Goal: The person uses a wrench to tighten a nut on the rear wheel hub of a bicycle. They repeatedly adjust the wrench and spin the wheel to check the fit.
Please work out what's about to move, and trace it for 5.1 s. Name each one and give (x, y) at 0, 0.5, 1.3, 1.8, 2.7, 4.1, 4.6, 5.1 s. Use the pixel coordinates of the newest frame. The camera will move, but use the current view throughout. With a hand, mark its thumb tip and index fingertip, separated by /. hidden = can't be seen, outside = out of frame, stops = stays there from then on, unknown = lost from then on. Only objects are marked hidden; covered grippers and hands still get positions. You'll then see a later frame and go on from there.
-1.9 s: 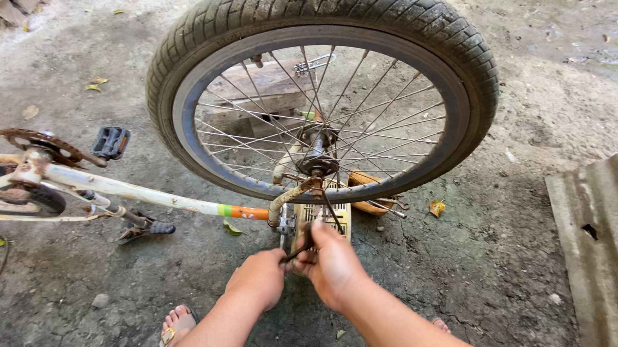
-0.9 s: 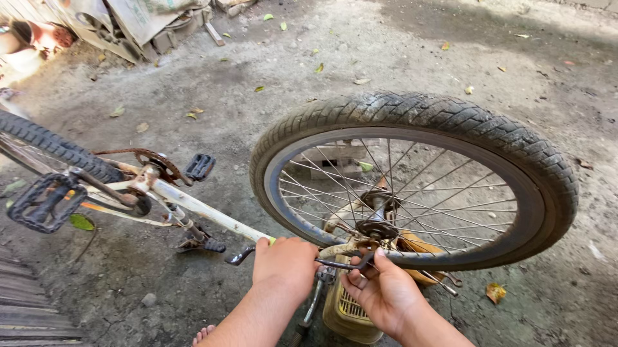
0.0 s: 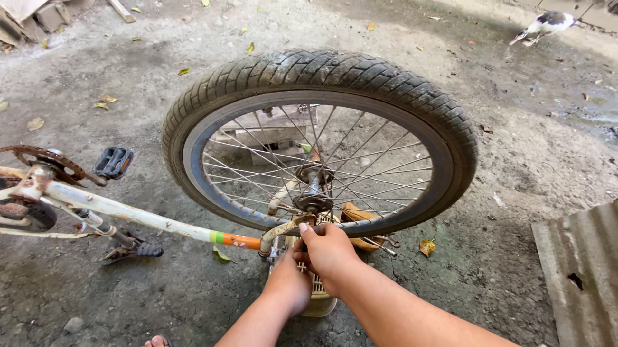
dark offset ring wrench: (303, 262) (309, 275) (299, 278) (243, 247) (232, 244) (233, 222) (267, 255) (249, 310)
left hand: (304, 276)/(301, 249) (308, 296)/(296, 265) (288, 273)/(306, 279) (290, 245)/(290, 247) (285, 243)/(284, 239) (286, 235)/(273, 232) (275, 241)/(283, 239) (272, 292)/(279, 293)
right hand: (302, 225)/(302, 234) (302, 230)/(310, 238) (313, 253)/(308, 263) (337, 240)/(312, 247) (323, 236)/(302, 241) (321, 231)/(297, 236) (308, 226)/(308, 232) (315, 269)/(310, 278)

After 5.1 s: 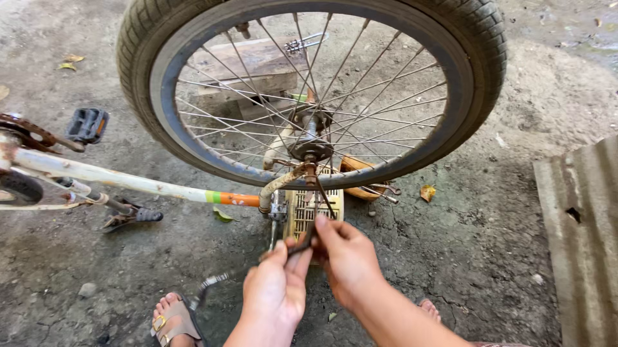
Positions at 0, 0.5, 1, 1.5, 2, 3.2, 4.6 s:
dark offset ring wrench: (256, 264) (223, 197) (284, 218) (298, 213) (249, 243) (232, 202) (219, 200)
left hand: (278, 245)/(286, 245) (283, 183)/(268, 186) (286, 200)/(296, 195) (284, 212)/(295, 210) (266, 240)/(262, 240) (296, 190)/(280, 194) (276, 187)/(256, 193)
right hand: (322, 218)/(316, 228) (325, 178)/(298, 187) (299, 177)/(303, 186) (319, 185)/(314, 193) (319, 233)/(308, 236) (322, 178)/(299, 191) (321, 172)/(308, 185)

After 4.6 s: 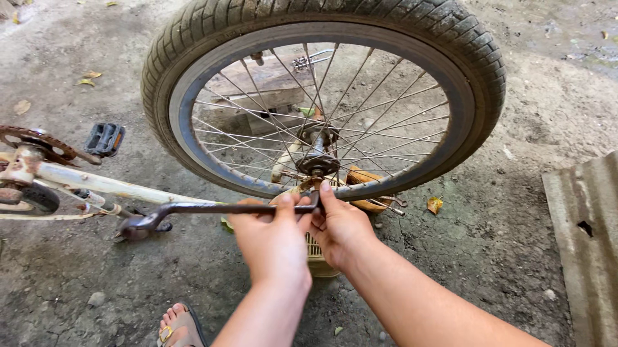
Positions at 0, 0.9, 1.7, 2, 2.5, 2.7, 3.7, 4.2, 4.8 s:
dark offset ring wrench: (230, 208) (243, 221) (240, 187) (243, 197) (223, 213) (296, 229) (225, 206) (229, 214) (232, 200)
left hand: (284, 197)/(265, 203) (274, 208)/(281, 210) (295, 190)/(276, 186) (294, 201)/(278, 193) (276, 211)/(266, 210) (292, 222)/(303, 218) (265, 190)/(257, 194) (271, 195)/(272, 203) (276, 189)/(270, 192)
right hand: (326, 183)/(315, 195) (323, 190)/(320, 194) (326, 184)/(315, 194) (330, 190)/(316, 199) (327, 191)/(314, 200) (312, 195)/(308, 200) (320, 195)/(314, 198) (321, 192)/(314, 204) (325, 194)/(317, 200)

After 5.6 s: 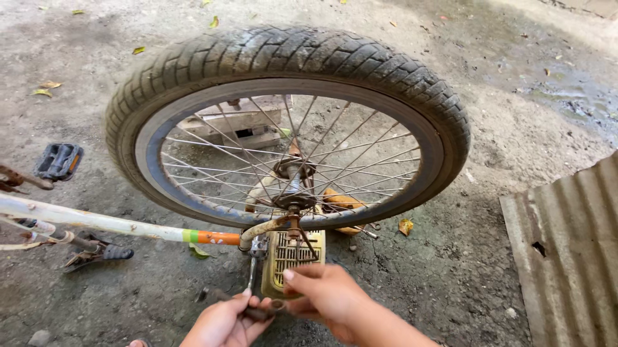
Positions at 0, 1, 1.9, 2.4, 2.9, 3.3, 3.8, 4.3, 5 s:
dark offset ring wrench: (241, 307) (207, 262) (202, 240) (279, 260) (236, 288) (206, 264) (191, 267) (190, 275) (186, 272)
rusty axle nut: (294, 233) hidden (296, 223) (295, 226) (294, 229) (294, 219) (297, 214) (294, 207) (295, 218)
left hand: (246, 290)/(253, 298) (254, 251)/(232, 250) (264, 239)/(237, 229) (275, 250)/(285, 247) (248, 282)/(251, 280) (218, 255)/(232, 250) (213, 257)/(211, 255) (212, 262)/(211, 261) (209, 257)/(210, 256)
right hand: (291, 267)/(287, 276) (302, 222)/(294, 226) (302, 230)/(288, 229) (290, 227)/(288, 231) (303, 227)/(292, 236) (293, 221)/(290, 230) (298, 215)/(289, 227) (294, 208)/(286, 217) (303, 210)/(284, 219)

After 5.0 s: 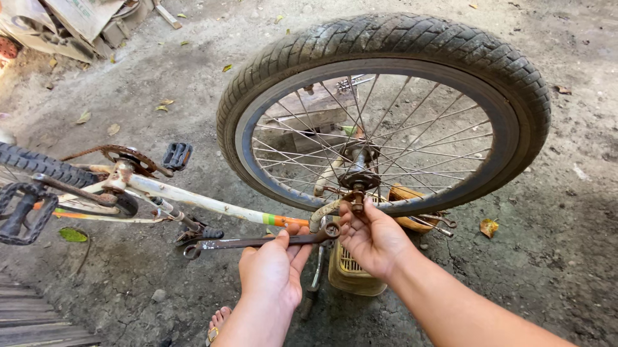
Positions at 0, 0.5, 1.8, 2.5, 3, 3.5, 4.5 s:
dark offset ring wrench: (263, 242) (270, 235) (274, 225) (273, 218) (280, 224) (351, 240) (421, 215)
left hand: (281, 231)/(282, 231) (290, 229)/(288, 225) (313, 221)/(291, 218) (316, 212)/(303, 212) (304, 218)/(306, 219) (342, 240)/(357, 239) (365, 204)/(390, 218)
right hand: (366, 198)/(347, 205) (350, 202)/(347, 214) (362, 208)/(349, 221) (366, 204)/(351, 215) (362, 201)/(351, 215) (351, 208)/(352, 222) (463, 201)/(454, 199)

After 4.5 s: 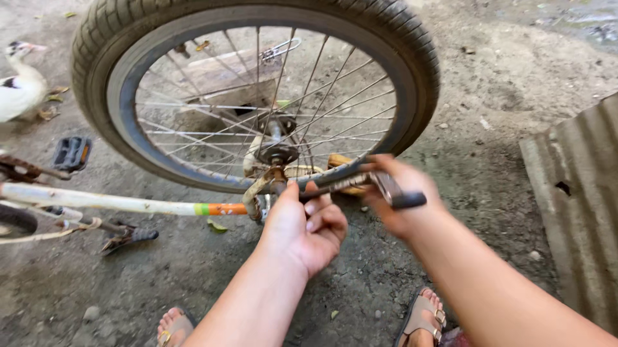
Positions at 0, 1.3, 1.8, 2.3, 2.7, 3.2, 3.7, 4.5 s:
dark offset ring wrench: (343, 182) (257, 246) (216, 255) (224, 253) (218, 241) (194, 214) (178, 189) (183, 226)
rusty axle nut: hidden (274, 186) (282, 192) (280, 188) (282, 180) (283, 179) (286, 181) (280, 179)
left hand: (288, 179)/(310, 189) (248, 244)/(250, 243) (211, 245)/(222, 246) (215, 243)/(228, 243) (211, 234)/(225, 231) (211, 217)/(214, 208) (198, 193)/(200, 185) (190, 207)/(208, 225)
right hand: (380, 165)/(373, 164) (277, 180)/(269, 192) (287, 183)/(279, 191) (284, 177)/(275, 186) (280, 171)/(278, 187) (276, 179)/(282, 189) (286, 175)/(276, 187) (281, 178)/(274, 194)

